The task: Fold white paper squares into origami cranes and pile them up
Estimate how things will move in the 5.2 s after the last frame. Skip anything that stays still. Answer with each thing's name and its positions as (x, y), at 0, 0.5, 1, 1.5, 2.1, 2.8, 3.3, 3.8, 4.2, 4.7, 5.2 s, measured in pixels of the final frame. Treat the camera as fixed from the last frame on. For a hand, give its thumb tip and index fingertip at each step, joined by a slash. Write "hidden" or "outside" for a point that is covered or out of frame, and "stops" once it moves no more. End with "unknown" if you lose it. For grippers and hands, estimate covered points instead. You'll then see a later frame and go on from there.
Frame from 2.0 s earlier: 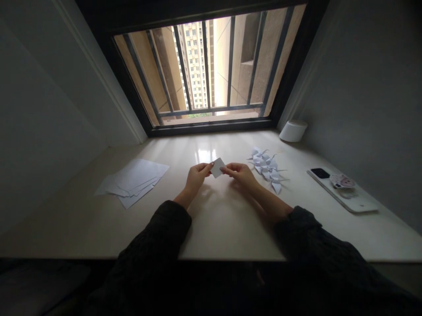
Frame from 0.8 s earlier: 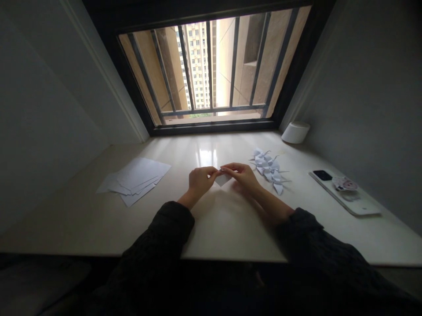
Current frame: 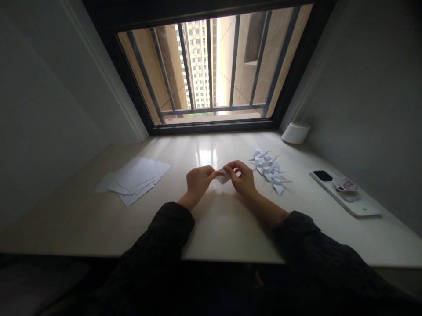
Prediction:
small folded white paper square: (224, 176) (224, 176) (224, 177) (224, 177) (224, 171) (218, 164) (219, 164) (223, 165) (225, 163) stops
left hand: (220, 170)/(215, 177) (223, 172)/(218, 176) (224, 171)/(220, 178) (224, 171)/(218, 179) (226, 174)/(224, 178) (218, 164)/(218, 168) (218, 165)/(218, 167) (221, 166)/(221, 168) (218, 166)/(217, 161) stops
right hand: (227, 167)/(226, 170) (226, 167)/(225, 170) (224, 166)/(227, 171) (225, 166)/(236, 177) (228, 163)/(238, 174) (220, 173)/(227, 167) (220, 174)/(220, 165) (225, 168)/(224, 168) (225, 166)/(225, 165) (224, 169)/(223, 163) (226, 165)/(225, 165)

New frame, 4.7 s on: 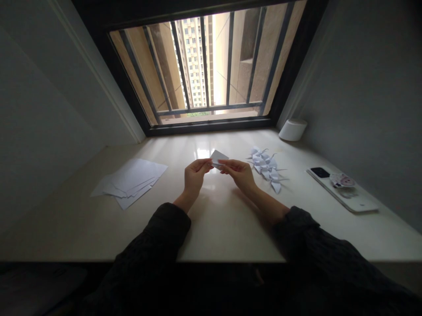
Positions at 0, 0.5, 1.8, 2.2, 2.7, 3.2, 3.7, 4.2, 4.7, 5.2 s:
left hand: (212, 163)/(211, 160) (215, 165)/(212, 161) (214, 163)/(211, 161) (215, 163)/(210, 161) (214, 162)/(209, 163) (205, 157)/(202, 157) (216, 164)/(212, 165) (216, 164)/(207, 165) (217, 165)/(208, 161) (218, 166)/(208, 161)
right hand: (220, 167)/(219, 162) (222, 163)/(221, 163) (223, 162)/(224, 163) (223, 162)/(224, 162) (223, 161)/(224, 163) (224, 160)/(226, 161) (221, 163)/(223, 163) (223, 163)/(227, 162) (224, 161)/(234, 167) (222, 165)/(231, 163)

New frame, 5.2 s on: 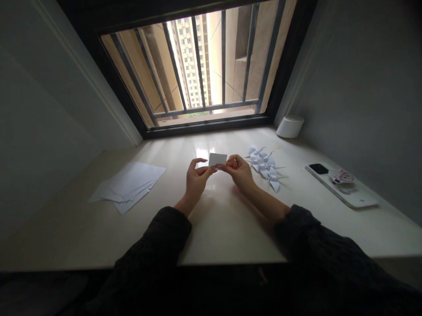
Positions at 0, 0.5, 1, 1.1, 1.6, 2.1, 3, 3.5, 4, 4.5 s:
left hand: (215, 167)/(206, 162) (216, 167)/(207, 163) (222, 173)/(215, 166) (221, 172)/(216, 168) (209, 163)/(208, 165) (211, 164)/(200, 152) (216, 173)/(212, 156) (214, 169)/(212, 158) (211, 165)/(213, 161) (209, 164)/(212, 162)
right hand: (219, 166)/(229, 163) (221, 163)/(229, 163) (222, 163)/(231, 162) (222, 163)/(232, 163) (217, 167)/(222, 159) (216, 169)/(215, 159) (218, 168)/(218, 158) (220, 166)/(219, 159) stops

